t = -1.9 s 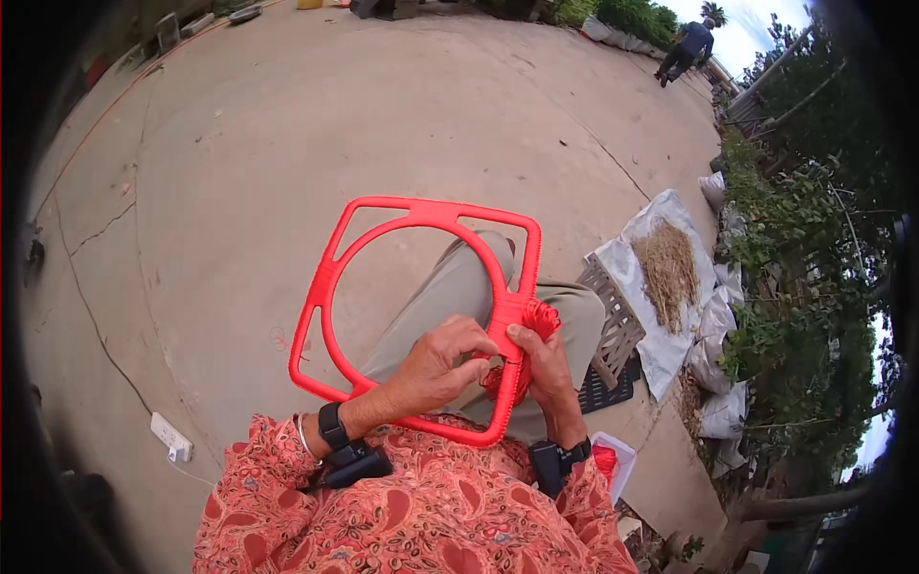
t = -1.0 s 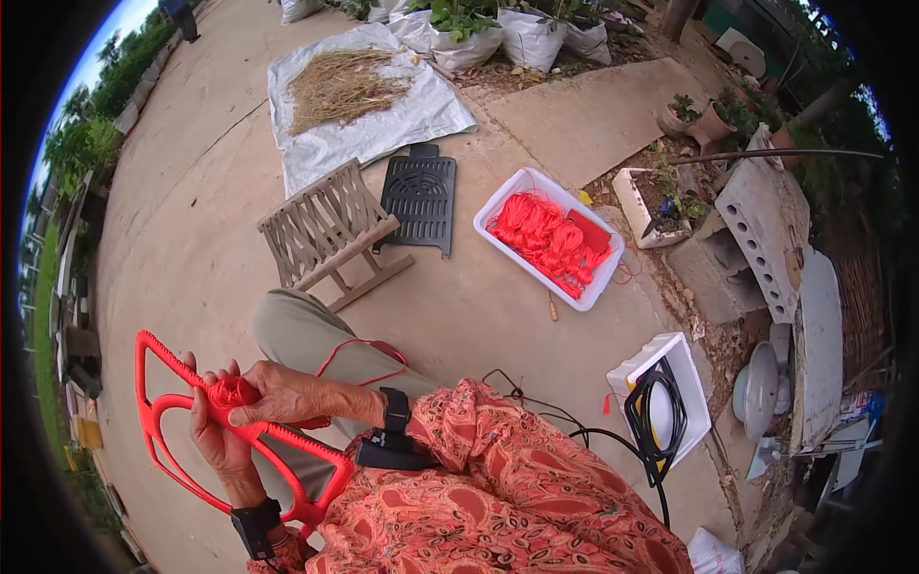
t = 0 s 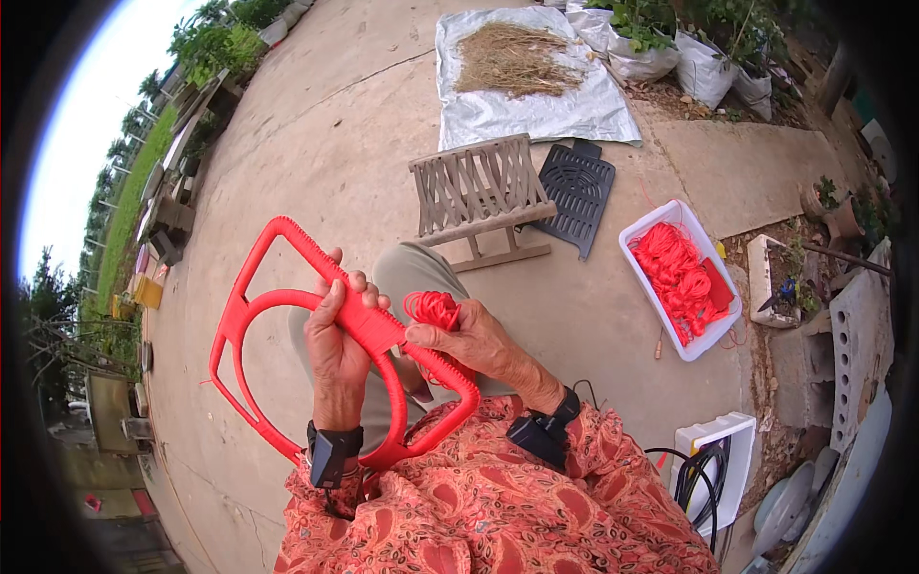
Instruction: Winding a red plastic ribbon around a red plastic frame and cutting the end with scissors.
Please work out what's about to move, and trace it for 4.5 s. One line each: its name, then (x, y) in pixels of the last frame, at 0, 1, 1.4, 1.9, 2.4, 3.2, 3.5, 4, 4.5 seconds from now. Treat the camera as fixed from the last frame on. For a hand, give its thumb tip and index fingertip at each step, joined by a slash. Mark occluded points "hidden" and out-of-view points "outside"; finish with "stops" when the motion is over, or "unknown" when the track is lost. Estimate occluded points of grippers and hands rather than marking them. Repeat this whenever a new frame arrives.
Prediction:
red ribbon-wrapped plastic frame: (327, 352) (307, 356) (300, 361) (317, 366) (336, 368) stops
bundle of red plastic ribbon: (434, 313) (431, 337) (416, 329) (431, 321) (413, 297) (401, 302) stops
left hand: (334, 283)/(335, 253) (337, 289)/(344, 259) (333, 291)/(339, 263) (333, 297)/(341, 269) (363, 324)/(372, 309) (393, 384)/(394, 360) (391, 381)/(396, 358) stops
right hand: (410, 333)/(416, 346) (406, 350)/(408, 362) (401, 346)/(405, 358) (405, 324)/(408, 337) (385, 308)/(399, 313) (376, 305)/(382, 309) stops

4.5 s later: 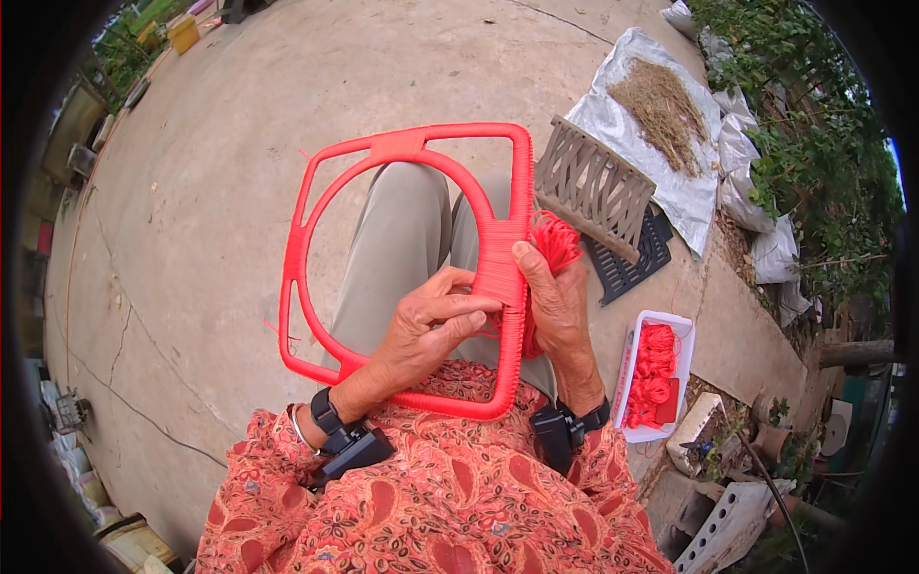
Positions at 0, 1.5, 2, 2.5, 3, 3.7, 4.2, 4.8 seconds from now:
red ribbon-wrapped plastic frame: (406, 267) (393, 266) (388, 266) (397, 258) (398, 259) (382, 263) (375, 264) (374, 265)
bundle of red plastic ribbon: (550, 258) (549, 309) (540, 322) (545, 328) (550, 347) (531, 322) (519, 314) (518, 326)
left hand: (487, 319)/(499, 304) (474, 334)/(487, 325) (461, 320)/(475, 300) (509, 261)/(527, 270) (509, 262)/(522, 270) (493, 256)/(507, 262) (486, 251)/(502, 260) (480, 263)/(494, 258)
right hand: (526, 242)/(516, 244) (529, 289)/(514, 296) (508, 319)/(504, 327) (511, 323)/(512, 305) (513, 337)/(513, 311) (498, 318)/(503, 282) (489, 311)/(492, 279) (488, 324)/(488, 317)

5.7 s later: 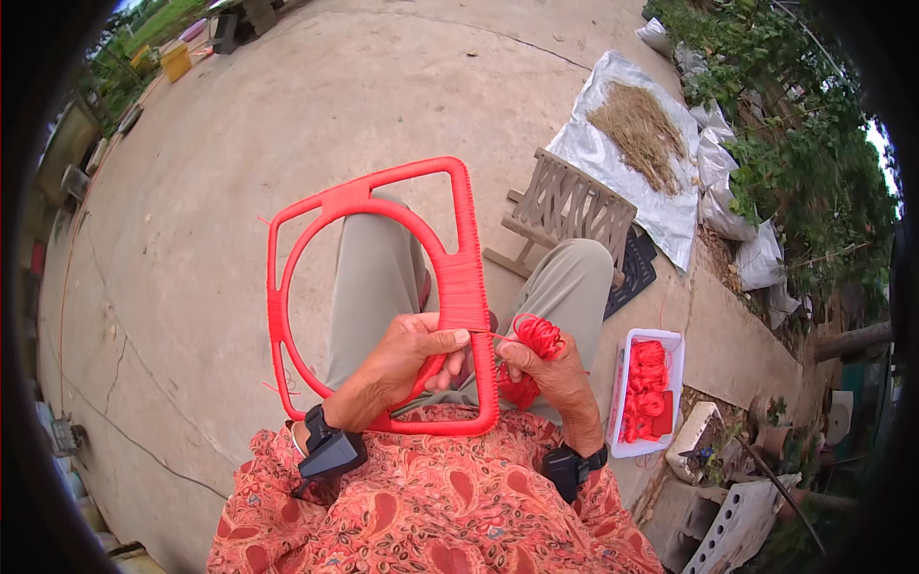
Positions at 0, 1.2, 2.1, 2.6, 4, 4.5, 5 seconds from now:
bundle of red plastic ribbon: (531, 350) (593, 346) (606, 346) (490, 279) (466, 344) (453, 352) (469, 306)
left hand: (467, 332)/(469, 338) (460, 333)/(467, 334) (460, 334)/(458, 342) (453, 342)/(457, 340) (437, 321)/(452, 327) (435, 335)/(462, 320) (455, 356)/(468, 334)
right hand: (506, 346)/(505, 347) (614, 311)/(613, 334) (628, 305)/(613, 307) (506, 294)/(504, 269) (512, 317)/(484, 298) (463, 337)/(455, 332) (529, 318)/(538, 322)

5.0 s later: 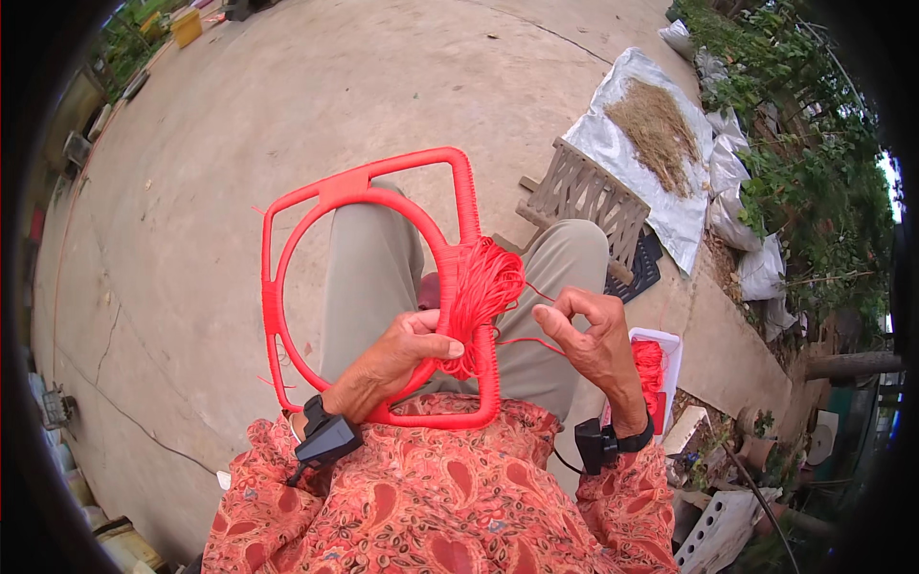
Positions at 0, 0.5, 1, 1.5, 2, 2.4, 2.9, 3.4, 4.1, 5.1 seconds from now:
bundle of red plastic ribbon: (480, 298) (482, 294) (461, 318) (517, 314) (632, 286) (669, 313) (562, 332) (640, 331) (518, 307) (541, 324)
left hand: (462, 350)/(476, 327) (464, 348)/(470, 319) (464, 351)/(465, 314) (465, 349)/(474, 316) (461, 347)/(469, 329) (478, 326)/(479, 331) (473, 320)/(476, 323) (472, 327)/(475, 332) (466, 318)/(476, 328) (471, 317)/(471, 326)
right hand: (541, 316)/(549, 320) (476, 336)/(463, 332) (502, 339)/(503, 327) (557, 308)/(557, 297) (674, 254)/(658, 262) (680, 285)/(678, 287) (544, 341)/(552, 346) (648, 306)/(647, 328) (490, 312)/(498, 324) (513, 318)/(517, 333)

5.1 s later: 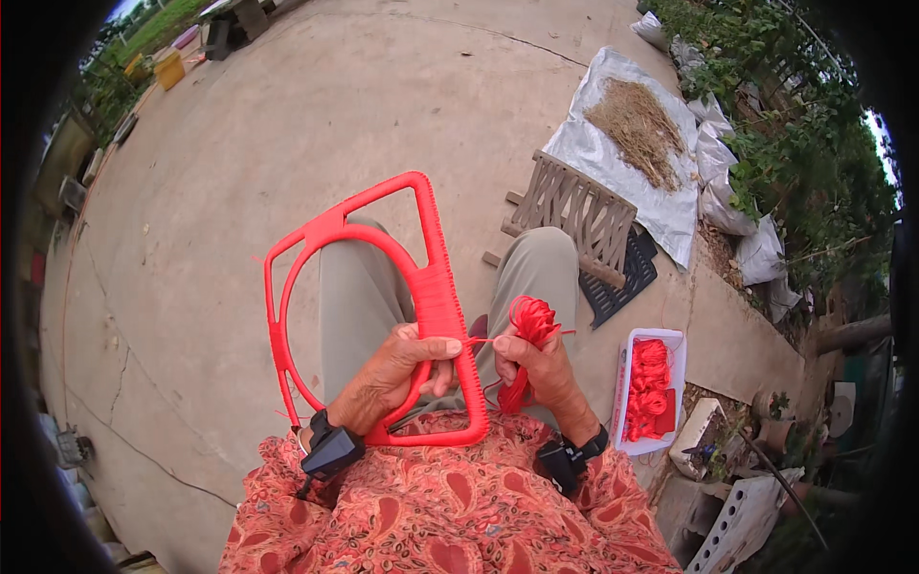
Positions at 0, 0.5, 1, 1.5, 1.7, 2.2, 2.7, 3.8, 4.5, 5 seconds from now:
bundle of red plastic ribbon: (527, 342) (525, 326) (532, 324) (490, 316) (510, 317) (535, 326) (532, 334) (543, 332) (555, 342) (555, 341)
left hand: (458, 341)/(459, 350) (457, 339)/(459, 347) (451, 335)/(457, 349) (453, 329)/(464, 349) (451, 330)/(460, 350) (444, 345)/(459, 353) (451, 340)/(463, 351) (440, 356)/(453, 353) (450, 374)/(456, 365) (457, 368)/(463, 344)
right hand: (499, 338)/(505, 352) (507, 313)/(504, 326) (517, 311)/(526, 329) (460, 319)/(465, 337) (479, 316)/(481, 329) (517, 312)/(528, 324) (488, 336)/(492, 344) (524, 314)/(535, 332) (544, 345)/(547, 354) (537, 351)/(546, 360)

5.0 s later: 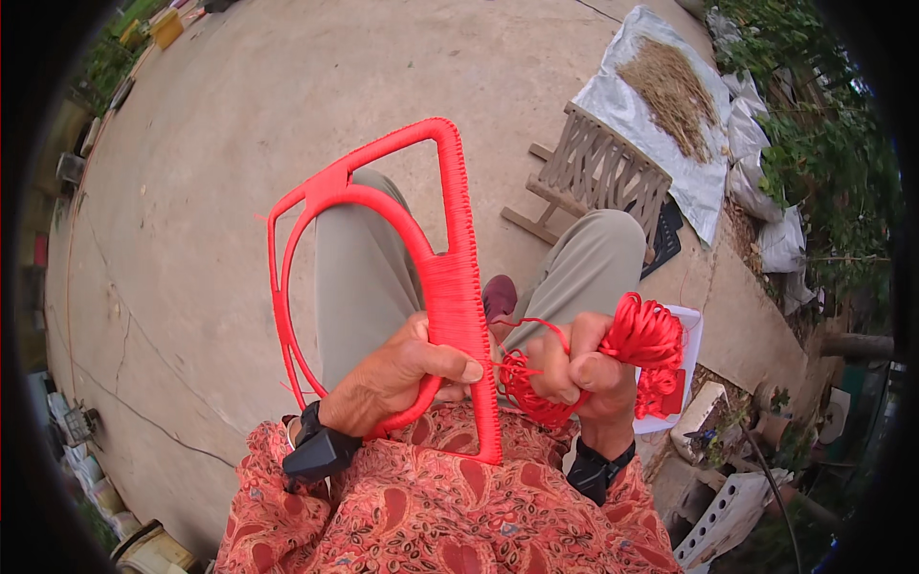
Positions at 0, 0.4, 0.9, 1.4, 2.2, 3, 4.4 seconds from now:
bundle of red plastic ribbon: (600, 356) (601, 352) (597, 344) (510, 353) (601, 349) (573, 321) (594, 312)
left hand: (477, 368)/(484, 336) (478, 372)/(487, 353) (480, 352)/(491, 346) (482, 325)/(488, 325) (473, 360)/(487, 344) (460, 330)/(483, 344) (474, 364)/(480, 350)
right hand: (580, 370)/(586, 375) (585, 345)/(593, 360) (575, 335)/(588, 353) (472, 379)/(478, 368) (577, 348)/(593, 360) (560, 302)/(572, 320) (582, 300)/(585, 314)

